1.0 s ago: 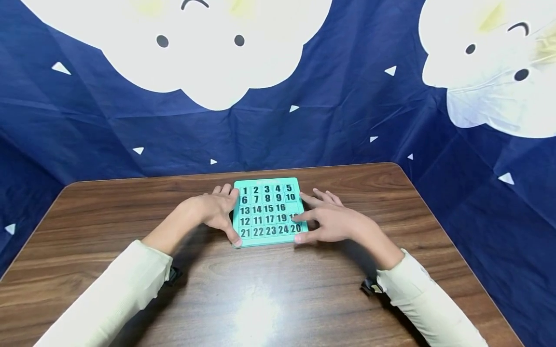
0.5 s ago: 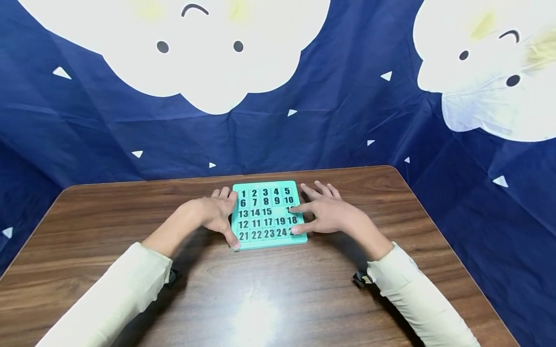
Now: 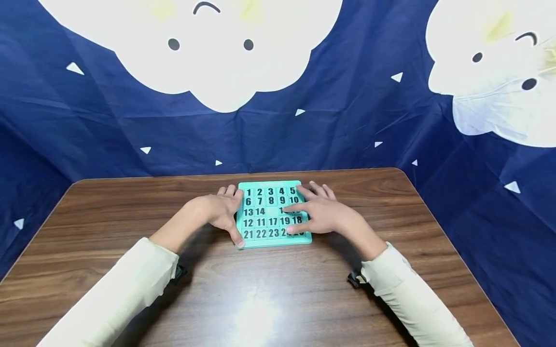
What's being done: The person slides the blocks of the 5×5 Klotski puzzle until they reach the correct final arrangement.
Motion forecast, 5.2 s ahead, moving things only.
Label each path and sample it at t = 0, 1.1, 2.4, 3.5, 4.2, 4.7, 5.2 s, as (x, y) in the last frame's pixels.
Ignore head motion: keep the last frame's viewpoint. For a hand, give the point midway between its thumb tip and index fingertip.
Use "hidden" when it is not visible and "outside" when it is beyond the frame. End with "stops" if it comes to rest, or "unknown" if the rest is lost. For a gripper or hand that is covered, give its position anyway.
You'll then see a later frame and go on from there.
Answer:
number tile 11: (261, 223) (261, 223) (248, 223) stops
number tile 18: (297, 220) hidden hidden (295, 220) (284, 221) stops
right hand: (276, 222) (248, 223) (253, 237) (290, 239) (293, 228) (287, 223) (279, 224)

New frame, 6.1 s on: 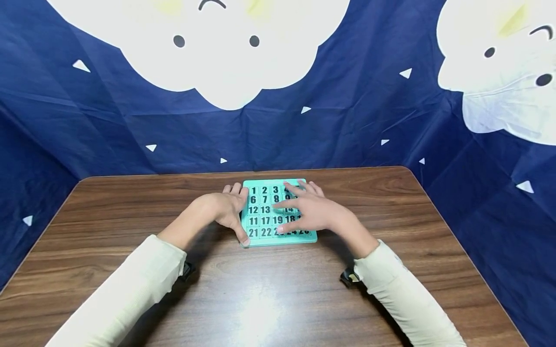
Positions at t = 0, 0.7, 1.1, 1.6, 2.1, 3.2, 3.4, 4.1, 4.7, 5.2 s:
number tile 12: (254, 210) (256, 211) (266, 210) stops
number tile 20: (304, 230) (304, 230) (304, 230) (304, 230) (304, 230) (304, 230) (302, 222) stops
number tile 22: (266, 232) (266, 232) (266, 232) (266, 232) (266, 232) (266, 232) (266, 232) (266, 232) (266, 232) (279, 231)
number tile 23: (279, 231) (279, 231) (279, 231) (279, 231) (279, 231) (279, 231) (279, 231) (279, 231) (292, 230) (292, 231)
number tile 24: (291, 231) (291, 231) (291, 231) (291, 231) (291, 231) (291, 231) (291, 231) (303, 230) stops
right hand: (269, 220) (252, 223) (250, 233) (262, 221) (300, 228) (296, 241) (298, 239) (295, 242) (285, 243) (275, 244)

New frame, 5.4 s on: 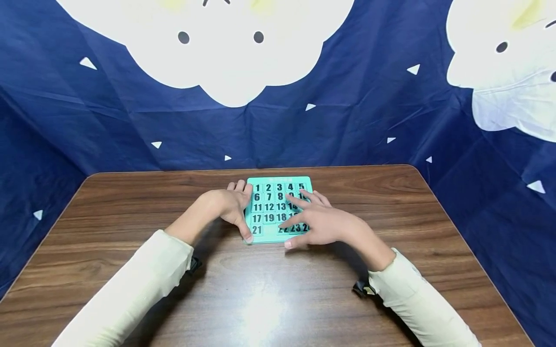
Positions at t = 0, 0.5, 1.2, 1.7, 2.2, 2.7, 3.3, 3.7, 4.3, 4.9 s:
number tile 16: (294, 217) (293, 217) (293, 217) (282, 218) (282, 218) (282, 218) (282, 218) (282, 218) (278, 217) (274, 217)
number tile 18: (281, 218) (281, 218) (281, 218) (281, 218) (281, 218) (281, 218) (281, 218) (281, 218) (268, 219) (257, 218)
number tile 19: (269, 218) (269, 229) (269, 230) (269, 230) (269, 230) (270, 229) (278, 229) (283, 229) stops
number tile 21: (257, 229) (257, 229) (257, 229) (257, 229) (257, 229) (257, 229) (257, 230) (270, 230) stops
number tile 22: (283, 229) (283, 229) (283, 229) (283, 229) (282, 229) (295, 228) stops
number tile 23: (295, 228) (295, 228) (295, 228) (295, 228) (294, 217) hidden hidden hidden hidden hidden
right hand: (275, 237) (268, 242) (284, 229) (288, 237) (277, 237) (270, 241) (255, 247) (261, 240) (265, 235) (273, 230)

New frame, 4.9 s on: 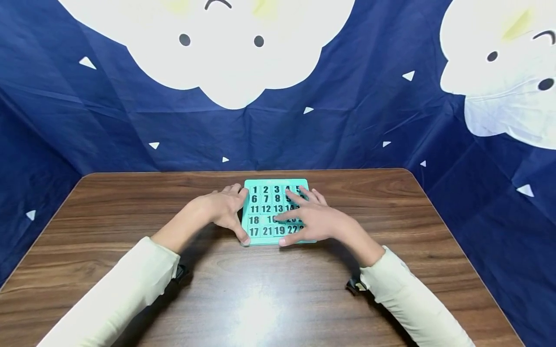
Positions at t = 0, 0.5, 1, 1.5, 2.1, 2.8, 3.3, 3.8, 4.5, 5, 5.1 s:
number tile 16: (272, 219) (266, 220) (266, 220) (266, 220) (261, 220) (255, 220) (254, 220) (254, 220) (254, 232) stops
number tile 17: (255, 231) (255, 231) (255, 231) (255, 231) (255, 231) (255, 231) (266, 221) (267, 220) (267, 220) (255, 221) (255, 220)
number tile 18: (255, 220) (255, 220) (255, 220) (255, 220) (254, 221) (254, 232) (254, 232) (263, 231) (266, 231) stops
number tile 19: (280, 230) (280, 230) (279, 219) stops
number tile 21: (268, 231) (268, 231) (268, 231) (280, 231) stops
right hand: (270, 232) (284, 234) (269, 235) (263, 244) (248, 235) (249, 235) (263, 235) (256, 245) (250, 246) (252, 239) (257, 244)

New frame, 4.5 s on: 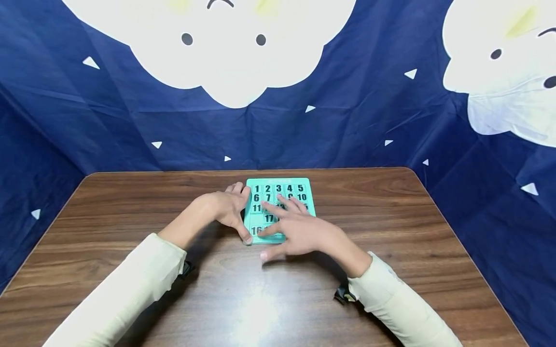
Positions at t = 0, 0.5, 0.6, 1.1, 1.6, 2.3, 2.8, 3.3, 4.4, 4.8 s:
number tile 16: (256, 230) (256, 230) (256, 230) (256, 230) (256, 230) (256, 230) (256, 230) (256, 230) (257, 218) (257, 218)
number tile 17: (269, 219) (257, 220) (256, 219) (256, 219) (256, 219) (256, 219) (257, 218) hidden (269, 218) (269, 218)
number tile 18: (268, 230) (270, 230) (270, 230) (276, 219) stops
number tile 21: (282, 229) (282, 229) (282, 229) (282, 229) (269, 230) stops
right hand: (252, 245) (254, 237) (259, 242) (274, 240) (270, 232) (262, 232) (253, 230) (252, 236) (292, 241) (275, 245)

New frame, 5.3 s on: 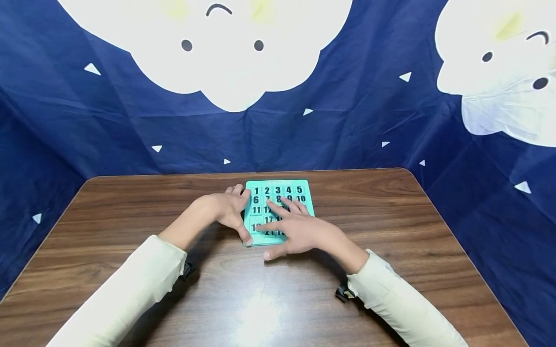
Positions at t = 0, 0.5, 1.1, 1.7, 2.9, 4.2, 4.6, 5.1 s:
number tile 18: (281, 220) (276, 220) (269, 221) (275, 219) stops
number tile 19: (283, 229) (283, 229) (283, 229) (283, 229) (291, 219) hidden hidden hidden
number tile 21: (269, 232) (269, 232) (269, 232) (269, 232) (269, 232) (269, 232) (269, 232) (256, 232)
number tile 22: hidden hidden hidden (294, 230) (281, 231) (281, 231) (281, 231) hidden
right hand: (251, 243) (257, 235) (265, 235) (282, 237) (283, 233) (262, 248) (254, 241) (256, 249)

